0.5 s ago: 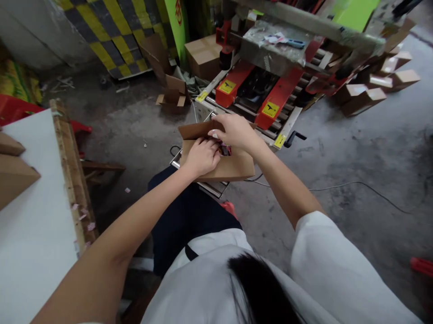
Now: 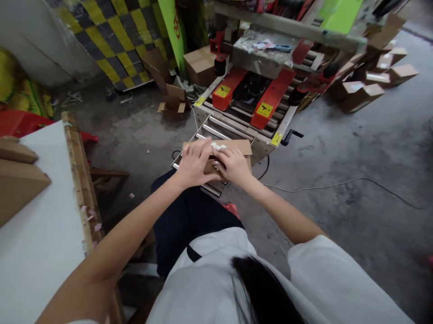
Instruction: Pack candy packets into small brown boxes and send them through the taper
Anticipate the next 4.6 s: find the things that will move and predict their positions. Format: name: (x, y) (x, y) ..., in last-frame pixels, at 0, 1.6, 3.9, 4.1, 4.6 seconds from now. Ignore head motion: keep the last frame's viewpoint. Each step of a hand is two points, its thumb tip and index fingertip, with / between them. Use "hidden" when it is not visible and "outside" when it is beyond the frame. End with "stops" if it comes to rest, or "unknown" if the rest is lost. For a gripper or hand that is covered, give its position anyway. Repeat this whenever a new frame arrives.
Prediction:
small brown cardboard box of candy: (218, 159) (241, 102) hidden hidden hidden
small brown cardboard box of candy: (19, 187) (19, 187) (200, 156) (201, 154) (208, 147)
left hand: (218, 171)/(214, 146) (201, 170)/(201, 160) (244, 159)/(252, 151) (253, 157)/(262, 142) (199, 160)/(199, 131)
right hand: (214, 162)/(212, 152) (230, 109)/(242, 92) unknown

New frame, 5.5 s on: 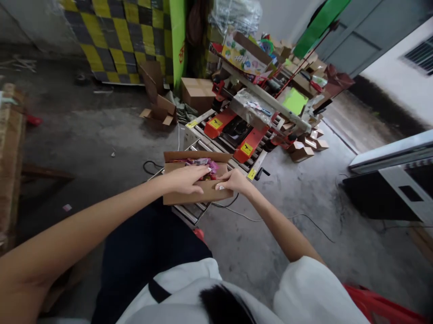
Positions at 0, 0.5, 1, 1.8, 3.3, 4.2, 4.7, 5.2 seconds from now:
small brown cardboard box of candy: (198, 177) (196, 178) (194, 170) (199, 188) (221, 144) hidden hidden hidden
small brown cardboard box of candy: hidden hidden outside outside outside hidden (127, 196) (190, 181)
left hand: (203, 191)/(210, 173) (206, 183)/(207, 169) (207, 179)/(203, 174) (186, 207)/(190, 165) (117, 216)/(121, 207) unknown
right hand: (213, 188)/(215, 184) (211, 174)/(207, 177) (207, 156)/(201, 154) (202, 183)/(197, 170) (212, 160)/(222, 145) (73, 249)/(74, 242) (190, 183)/(176, 192) unknown

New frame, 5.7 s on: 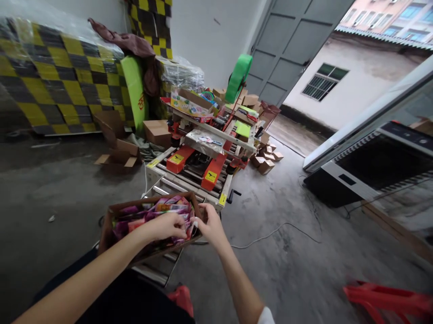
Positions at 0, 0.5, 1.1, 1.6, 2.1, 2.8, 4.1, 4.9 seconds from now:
small brown cardboard box of candy: (152, 227) (160, 229) (158, 227) (160, 222) (159, 222) (160, 230) (179, 188) (189, 168)
left hand: (186, 234)/(181, 236) (159, 233)/(170, 224) (167, 249)/(177, 225) (163, 241)/(175, 215) (173, 254)/(169, 219) (173, 248)/(169, 226) (175, 192)/(170, 183) (191, 199)/(191, 192)
right hand: (193, 216)/(197, 206) (195, 221)/(209, 221) (188, 262)/(186, 238) (180, 234)/(190, 224) (175, 221)/(173, 213) (165, 237)/(160, 216) (173, 198)/(171, 185) (192, 263)/(192, 250)

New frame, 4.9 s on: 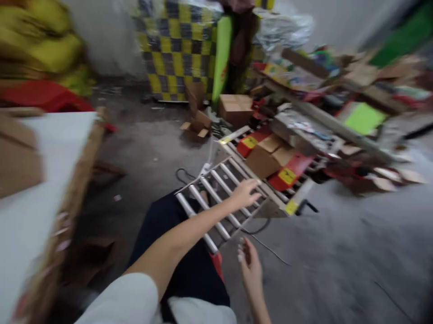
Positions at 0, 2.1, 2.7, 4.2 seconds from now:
small brown cardboard box of candy: (18, 155) (162, 188) (215, 203) (222, 210)
left hand: (261, 192)/(261, 184) (207, 241)/(213, 219) (252, 243)/(256, 236) unknown
right hand: (243, 252)/(244, 239) (224, 204)/(199, 204) (264, 214)/(262, 208) (240, 236)/(248, 237)

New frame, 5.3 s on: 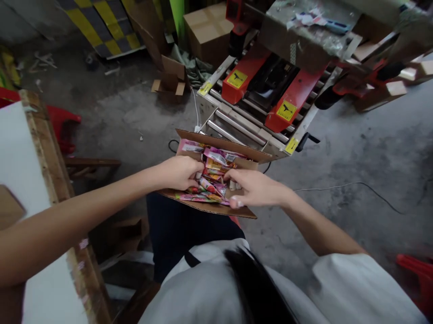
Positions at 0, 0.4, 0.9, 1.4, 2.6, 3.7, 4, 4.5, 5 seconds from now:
small brown cardboard box of candy: (213, 175) (215, 166) (225, 160) (218, 159) (219, 166) (231, 154) (231, 151) (228, 151) (257, 99)
left hand: (199, 186)/(195, 179) (200, 178)/(195, 169) (203, 162)/(203, 139) (222, 161)/(220, 154) (210, 179)/(204, 149) (231, 179)/(218, 149) (230, 181)/(220, 151) (216, 187)/(223, 154) (186, 185)/(187, 171)
right hand: (224, 205)/(223, 182) (231, 187)/(229, 177) (224, 185)/(217, 169) (225, 174)/(222, 158) (220, 181)/(224, 161) (231, 159)/(244, 135) (216, 168)/(231, 134) (206, 192)/(221, 148) (246, 111)/(261, 83)

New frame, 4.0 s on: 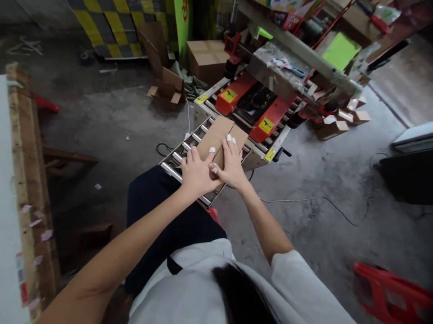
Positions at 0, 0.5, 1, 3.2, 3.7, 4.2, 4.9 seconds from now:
small brown cardboard box of candy: (222, 148) (220, 148) (244, 113) hidden hidden hidden hidden
small brown cardboard box of candy: hidden hidden outside outside hidden (218, 177) (217, 172)
left hand: (219, 175)/(212, 148) (207, 179)/(214, 151) (178, 176)/(179, 165) unknown
right hand: (207, 162)/(223, 135) (196, 185)/(213, 145) (235, 121)/(248, 101) (26, 251)/(52, 236) unknown

